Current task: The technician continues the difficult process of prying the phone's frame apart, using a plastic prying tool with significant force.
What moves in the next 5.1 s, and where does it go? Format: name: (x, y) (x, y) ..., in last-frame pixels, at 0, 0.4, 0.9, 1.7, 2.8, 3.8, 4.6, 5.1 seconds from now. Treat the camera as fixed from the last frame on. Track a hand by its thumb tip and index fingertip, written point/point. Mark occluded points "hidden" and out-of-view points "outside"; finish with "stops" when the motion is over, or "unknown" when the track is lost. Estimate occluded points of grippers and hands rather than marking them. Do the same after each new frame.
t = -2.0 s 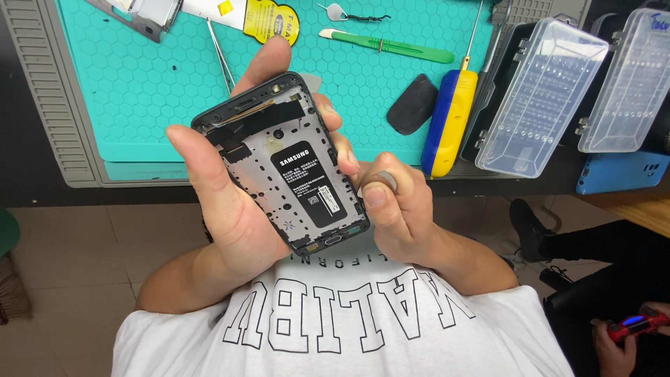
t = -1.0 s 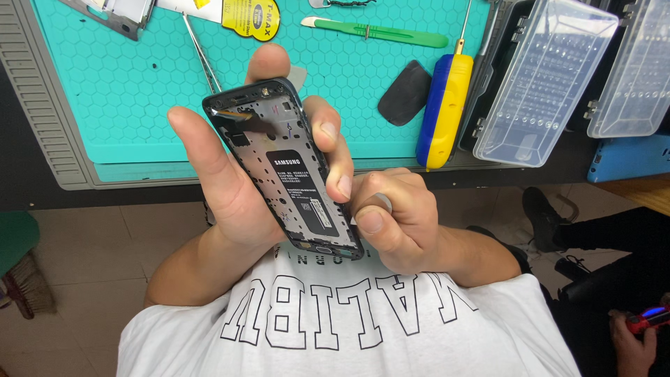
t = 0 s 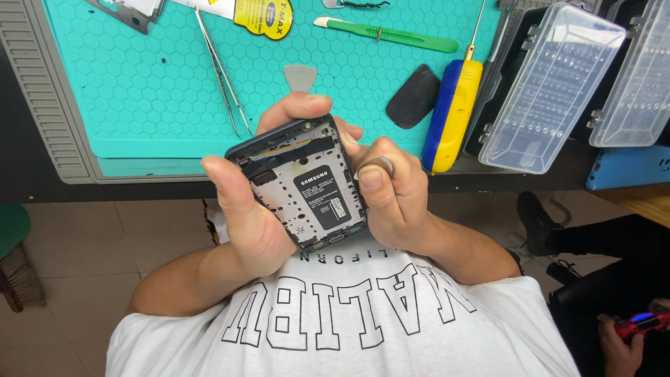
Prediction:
opened Samsung phone: (301, 186) (309, 209) (307, 235) (316, 236) (329, 235) (327, 230) (306, 224) (297, 222)
thin gray prying tool with teal tip: (376, 167) (374, 168) (365, 183) (376, 193) (385, 198) (371, 210) (359, 210) (354, 209)
left hand: (205, 165)/(323, 112) (221, 189)/(337, 150) (215, 205)/(325, 183) (228, 209)/(339, 188) (256, 189)/(349, 199) (249, 192)/(336, 193) (227, 189)/(308, 178) (210, 198)/(298, 173)
right hand: (373, 177)/(374, 193) (373, 178)/(375, 197) (360, 195)/(362, 215) (369, 203)/(367, 214) (386, 205)/(378, 217) (371, 217)/(367, 221) (355, 221)/(360, 233) (351, 217)/(360, 225)

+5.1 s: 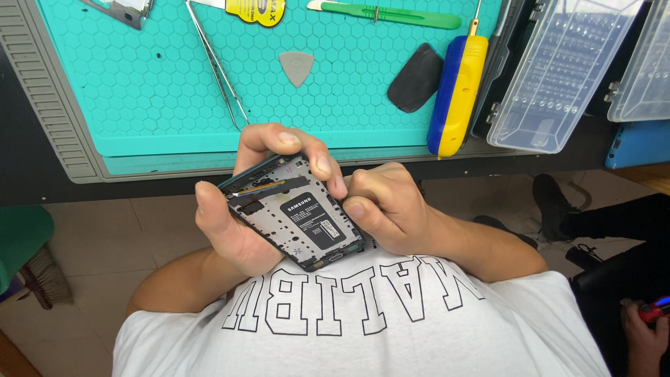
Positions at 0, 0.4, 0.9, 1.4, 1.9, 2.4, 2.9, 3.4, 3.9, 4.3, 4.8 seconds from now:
opened Samsung phone: (295, 210) (281, 188) (273, 180) (271, 186) (273, 189) (269, 190) (304, 208) (304, 210) (326, 219) (330, 222) (339, 221)
thin gray prying tool with teal tip: (357, 197) (365, 202) (368, 191) (365, 245) (364, 242) (368, 193) (369, 172) (360, 170) (384, 167) (388, 171) (391, 182)
left hand: (207, 189)/(294, 160) (176, 163)/(263, 122) (161, 146)/(247, 103) (168, 121)/(243, 93) (169, 111)/(243, 95) (145, 180)/(246, 124) (218, 182)/(309, 154) (233, 191)/(311, 162) (260, 204)/(342, 177) (268, 191)/(346, 179) (270, 185)/(345, 183)
right hand: (354, 205)/(365, 213) (360, 207)/(373, 215) (357, 205)/(369, 224) (356, 258)/(364, 254) (357, 258)/(364, 252) (363, 204)/(371, 213) (363, 184)/(368, 198) (356, 178)/(357, 192) (375, 178)/(369, 190) (383, 178)/(377, 194) (383, 187)/(378, 202)

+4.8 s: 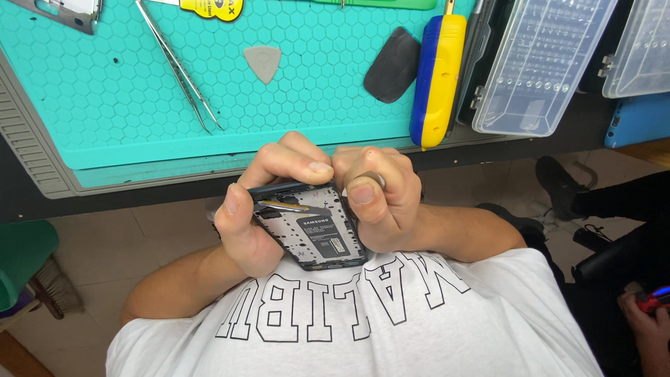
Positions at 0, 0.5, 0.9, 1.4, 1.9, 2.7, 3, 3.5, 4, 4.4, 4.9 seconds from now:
opened Samsung phone: (312, 224) (311, 220) (310, 223) (307, 229) (226, 173) (286, 138) (294, 149) (282, 149) (274, 146) (265, 148) (258, 160)
thin gray prying tool with teal tip: (370, 179) (356, 184) (366, 181) (365, 174) (371, 190) (444, 67) (453, 81) (439, 54) (426, 58) (404, 41) (418, 81)
left hand: (236, 191)/(317, 184) (232, 191)/(313, 181) (237, 191)/(316, 180) (238, 198)/(323, 191) (104, 184)/(183, 104) (265, 206)/(218, 143) (276, 200)/(226, 136) (199, 199)/(222, 127) (123, 198)/(231, 124) (123, 251)/(204, 125) (156, 285)/(185, 171)
right hand: (359, 185)/(359, 200) (350, 191)/(357, 202) (356, 190)/(364, 203) (362, 191)/(365, 214) (360, 200)/(339, 218) (426, 88)/(377, 116) (449, 99)/(394, 117) (430, 71)/(391, 91) (423, 74)/(390, 94) (413, 60)/(383, 85) (414, 101)/(378, 118)

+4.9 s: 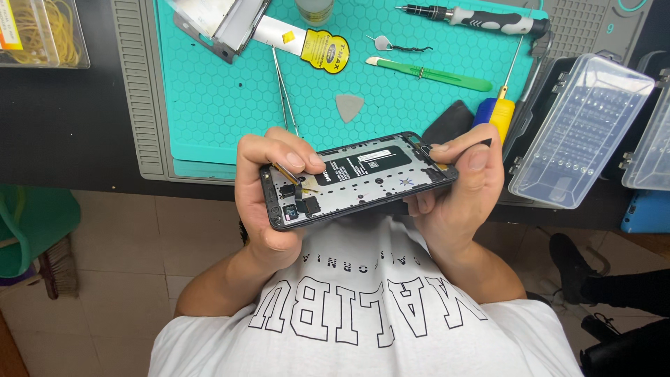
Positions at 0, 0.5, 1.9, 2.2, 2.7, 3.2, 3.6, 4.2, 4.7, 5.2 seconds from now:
opened Samsung phone: (354, 178) (346, 180) (301, 147) (304, 147) (308, 153) (320, 166) (329, 173) (344, 177) (340, 156) (343, 167)
thin gray prying tool with teal tip: (484, 143) (475, 156) (383, 176) (388, 176) (382, 179) (357, 195) (358, 204) (361, 223) (359, 222) (366, 225)
left hand: (280, 251)/(294, 176) (267, 241)/(290, 171) (247, 174)/(244, 130) (253, 181)/(246, 131) (268, 191)/(254, 145) (304, 224)/(267, 165) (318, 232)/(276, 168) (347, 255)/(310, 188) (332, 231)/(320, 170) (345, 268)/(324, 157)
right hand: (483, 157)/(442, 165) (471, 166)/(438, 170) (375, 170)/(382, 171) (383, 171)/(387, 172) (380, 177)/(385, 174) (361, 191)/(364, 189) (358, 198)/(366, 195) (356, 219)/(372, 216) (352, 216)/(367, 214) (357, 224)/(370, 215)

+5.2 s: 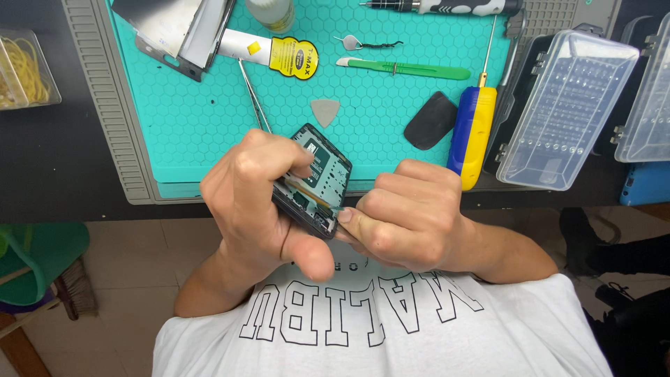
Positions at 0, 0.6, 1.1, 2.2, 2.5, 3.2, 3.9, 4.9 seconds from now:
opened Samsung phone: (312, 180) (313, 182) (312, 186) (293, 174) (299, 173) (317, 175) (319, 174) (355, 183)
thin gray prying tool with teal tip: (347, 232) (341, 240) (334, 254) (323, 229) (323, 228) (351, 222) (345, 236) (395, 233)
left hand: (319, 286)/(295, 170) (319, 257)/(278, 190) (310, 274)/(271, 212) (269, 247)/(242, 184) (266, 252)/(239, 190) (310, 249)/(271, 194) (307, 249)/(271, 190) (380, 245)/(327, 209)
right hand: (337, 233)/(350, 222) (336, 227)/(348, 228) (339, 237)/(345, 243) (328, 228)/(324, 221) (335, 224)/(326, 220) (340, 225)/(347, 216) (344, 224)/(343, 224) (379, 220)/(404, 222)

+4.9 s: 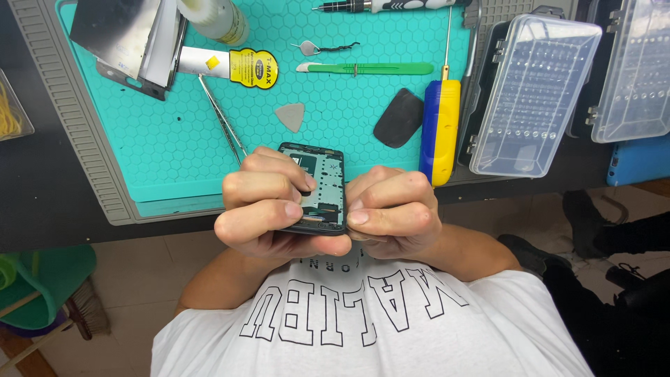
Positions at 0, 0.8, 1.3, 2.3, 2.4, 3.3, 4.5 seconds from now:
opened Samsung phone: (312, 188) (321, 195) (319, 196) (301, 203) (301, 205) (304, 213) (319, 210)
thin gray prying tool with teal tip: (361, 235) (382, 238) (379, 241) (346, 246) (347, 241) (375, 255) (380, 258)
left hand: (342, 249)/(285, 217) (360, 249)/(320, 225) (360, 252)/(317, 228) (324, 265)/(277, 231) (330, 265)/(280, 233) (359, 267)/(316, 243) (366, 265)/(335, 240)
right hand: (346, 223)/(368, 223) (372, 225)/(385, 218) (366, 237)/(375, 231) (331, 235)/(336, 235) (348, 240)/(342, 230) (382, 256)/(364, 243) (388, 262)/(384, 247)

